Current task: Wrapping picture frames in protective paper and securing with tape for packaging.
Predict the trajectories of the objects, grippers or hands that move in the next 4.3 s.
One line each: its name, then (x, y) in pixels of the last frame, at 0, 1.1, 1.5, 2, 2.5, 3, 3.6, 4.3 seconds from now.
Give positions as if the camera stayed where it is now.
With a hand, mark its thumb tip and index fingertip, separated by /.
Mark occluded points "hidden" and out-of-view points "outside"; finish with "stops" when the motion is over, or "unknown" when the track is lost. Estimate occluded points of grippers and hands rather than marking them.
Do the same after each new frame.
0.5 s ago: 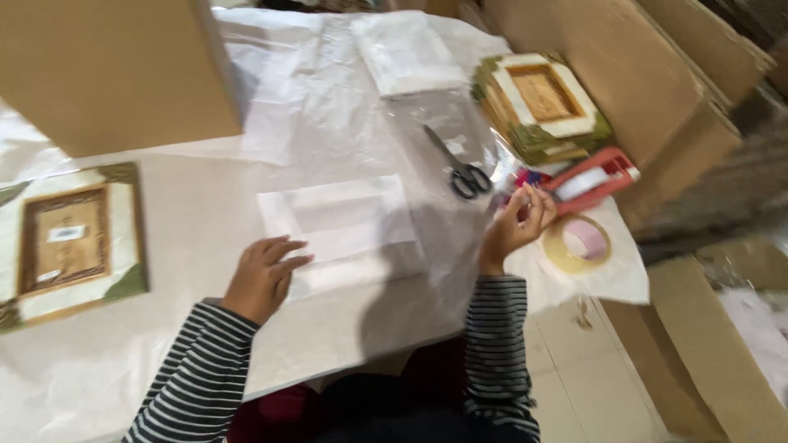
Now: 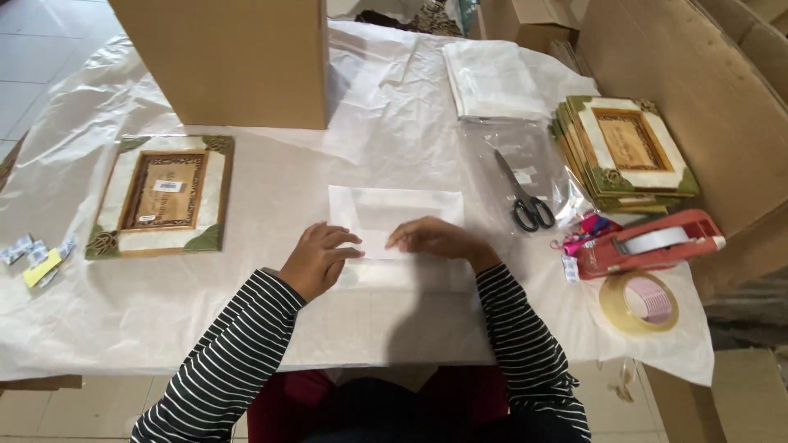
left hand: (341, 255)/(357, 259) (383, 249)/(378, 251) (380, 244)/(374, 250) (375, 247)/(369, 254) (374, 249)/(369, 256) (376, 254)/(370, 260) stops
right hand: (398, 246)/(387, 244) (397, 260)/(396, 265) (397, 266)/(384, 256) (401, 256)/(398, 243) (401, 261)/(399, 250) (406, 259)/(404, 251) (407, 256)/(408, 239) (403, 260)/(410, 238)

